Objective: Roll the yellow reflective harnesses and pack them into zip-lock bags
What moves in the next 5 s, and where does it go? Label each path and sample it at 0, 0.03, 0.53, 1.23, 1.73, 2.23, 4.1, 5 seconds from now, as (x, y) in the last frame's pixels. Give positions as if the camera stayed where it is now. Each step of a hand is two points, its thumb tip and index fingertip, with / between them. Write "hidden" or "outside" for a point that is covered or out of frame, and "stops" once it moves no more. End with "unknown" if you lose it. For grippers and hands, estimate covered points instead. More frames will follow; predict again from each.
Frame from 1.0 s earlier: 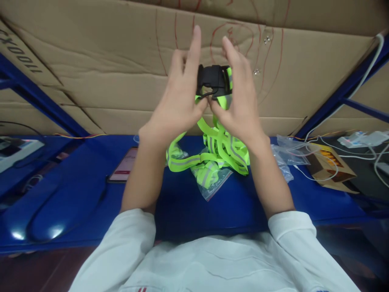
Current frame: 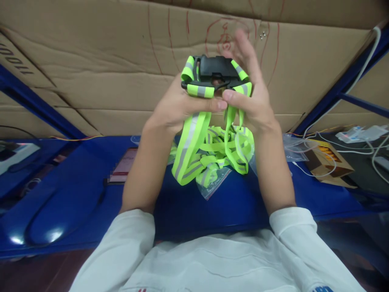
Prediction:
yellow reflective harness with black buckle: (211, 114) (212, 113) (207, 116) (208, 101) (208, 103) (215, 102) (217, 122) (230, 110)
left hand: (227, 103)/(225, 79) (226, 101)/(223, 79) (220, 87)/(210, 90) (204, 64)/(206, 63) (213, 73)/(217, 75) (222, 76)/(226, 82) (234, 127)/(235, 113) (243, 131)/(243, 125)

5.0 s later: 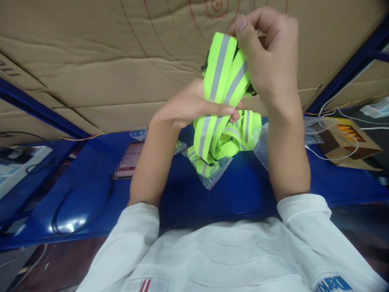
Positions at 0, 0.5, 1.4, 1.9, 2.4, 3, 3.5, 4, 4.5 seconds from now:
yellow reflective harness with black buckle: (222, 89) (210, 101) (225, 77) (212, 85) (219, 67) (226, 69) (227, 84) (217, 90) (227, 75)
left hand: (240, 114)/(241, 106) (241, 109)/(233, 103) (231, 122)/(233, 110) (226, 116)/(228, 105) (230, 107)/(233, 101) (227, 132)/(236, 114) (229, 126)/(235, 103) (226, 120)/(219, 111) (222, 119)/(224, 101)
right hand: (236, 12)/(228, 41) (205, 80)/(202, 86) (230, 31)/(232, 40) (213, 43)/(214, 69) (204, 58)/(208, 38) (222, 44)/(234, 68) (223, 35)/(227, 57) (211, 94)/(204, 80) (218, 82)/(225, 50)

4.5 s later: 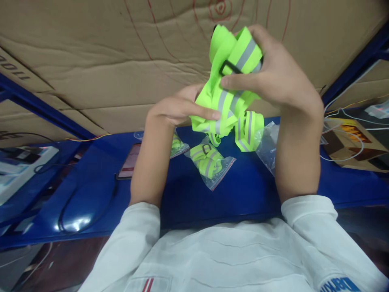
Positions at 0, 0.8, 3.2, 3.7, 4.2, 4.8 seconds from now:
yellow reflective harness with black buckle: (231, 77) (236, 50) hidden (291, 153) (261, 143) (257, 125)
clear zip-lock bag: hidden hidden (307, 148) (249, 139) (218, 119) (208, 111)
right hand: (222, 84)/(229, 53) (241, 25)/(231, 33) unknown

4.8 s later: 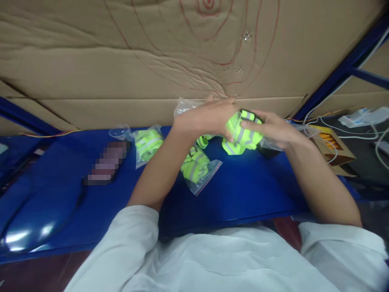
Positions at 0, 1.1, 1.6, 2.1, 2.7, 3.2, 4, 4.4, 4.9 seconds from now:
yellow reflective harness with black buckle: (244, 130) (228, 96) (222, 92) (210, 99) (207, 132) (215, 142) (211, 139) stops
clear zip-lock bag: (194, 112) (185, 97) (184, 95) (205, 93) (207, 126) (216, 138) (213, 137) stops
left hand: (231, 137)/(240, 118) (227, 118)/(237, 67) (226, 110)/(238, 44) unknown
right hand: (240, 125)/(238, 119) (227, 77)/(223, 82) (213, 72)/(213, 76) (200, 93)/(206, 106) (226, 123)/(226, 123) (231, 136)/(233, 135) (238, 131)/(233, 127) (235, 123)/(233, 116) (238, 122)/(235, 122)

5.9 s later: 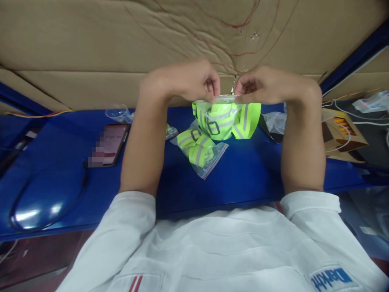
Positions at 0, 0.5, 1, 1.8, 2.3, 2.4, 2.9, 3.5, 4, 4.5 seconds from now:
yellow reflective harness with black buckle: (219, 120) (219, 121) (220, 121) (220, 121) (221, 122) (220, 122) (223, 120) (223, 118) (231, 93) (200, 82)
clear zip-lock bag: (219, 117) (220, 118) (221, 117) (220, 118) (220, 118) (221, 118) (222, 117) (224, 114) (231, 85) (201, 75)
left hand: (214, 101)/(216, 101) (217, 101)/(220, 102) (216, 100)/(220, 102) (206, 98)/(207, 99) (205, 96)/(213, 99) (206, 95)/(213, 98) (214, 98)/(218, 98) (206, 95)/(210, 95) (219, 63)/(218, 65) (200, 82)/(195, 33)
right hand: (239, 103)/(237, 101) (236, 104)/(233, 103) (234, 105)/(232, 103) (231, 105)/(228, 104) (230, 103)/(226, 103) (229, 103)/(225, 103) (224, 101)/(226, 101) (242, 103)/(237, 100) (250, 68)/(251, 66) (242, 45)/(239, 42)

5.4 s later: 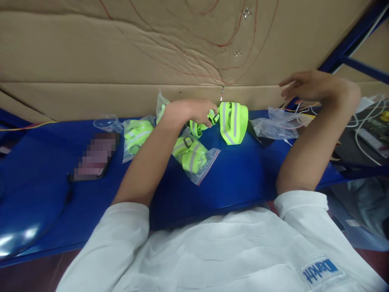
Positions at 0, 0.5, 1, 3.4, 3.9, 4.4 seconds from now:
yellow reflective harness with black buckle: (233, 122) (233, 124) (234, 123) (218, 82) (220, 88) (238, 94)
left hand: (213, 125)/(219, 116) (228, 134)/(234, 134) (225, 149)/(232, 142) (224, 54)/(235, 76) unknown
right hand: (284, 95)/(278, 89) (253, 102)/(245, 98) (245, 103)/(238, 103) (251, 90)/(258, 106) (242, 98)/(214, 74) (254, 74)/(258, 53)

